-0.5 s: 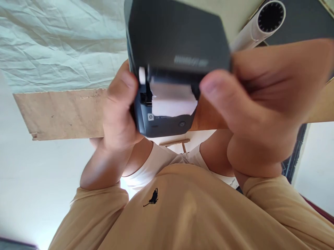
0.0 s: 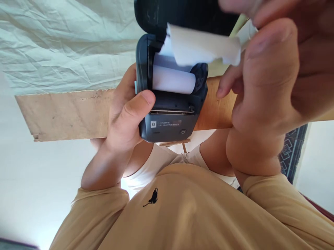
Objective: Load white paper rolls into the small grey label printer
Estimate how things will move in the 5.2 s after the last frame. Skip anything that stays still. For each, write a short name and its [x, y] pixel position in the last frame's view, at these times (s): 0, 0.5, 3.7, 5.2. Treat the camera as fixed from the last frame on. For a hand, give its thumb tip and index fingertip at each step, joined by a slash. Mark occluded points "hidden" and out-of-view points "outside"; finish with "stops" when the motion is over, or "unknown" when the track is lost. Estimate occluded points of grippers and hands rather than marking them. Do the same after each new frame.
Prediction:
white paper roll with narrow core: [174, 79] [176, 84] [217, 70] [217, 70]
white paper roll with wide black core: [247, 32] [247, 32] [180, 62] hidden

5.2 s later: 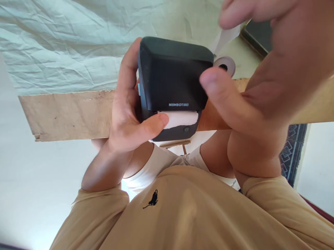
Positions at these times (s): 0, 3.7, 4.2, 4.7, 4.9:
white paper roll with narrow core: [224, 67] [224, 67] [224, 67] [225, 72] [225, 78]
white paper roll with wide black core: hidden [282, 34] [259, 41] [264, 32] [266, 28]
left hand: [156, 84]/[140, 15] [156, 87]/[170, 82] unknown
right hand: [218, 58]/[203, 46] [231, 45]/[248, 44] [240, 65]/[253, 18] [222, 90]/[224, 57] [218, 93]/[215, 71]

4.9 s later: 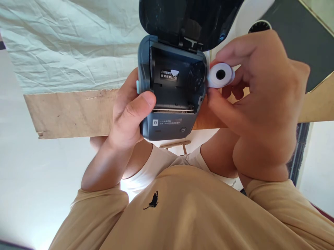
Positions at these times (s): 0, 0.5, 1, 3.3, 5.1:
white paper roll with narrow core: [220, 76] [221, 87] [219, 86] [187, 75] hidden
left hand: [156, 85]/[166, 83] [154, 83]/[170, 84] [155, 82]/[169, 84] [159, 89]/[165, 81] [170, 116]/[152, 44]
right hand: [215, 92]/[211, 69] [213, 104]/[206, 81] [209, 104]/[205, 80] [189, 87]/[187, 68] [184, 100]/[200, 99]

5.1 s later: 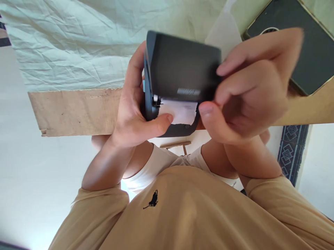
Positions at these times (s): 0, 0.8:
right hand: [193, 99]/[205, 99] [182, 104]/[184, 49]

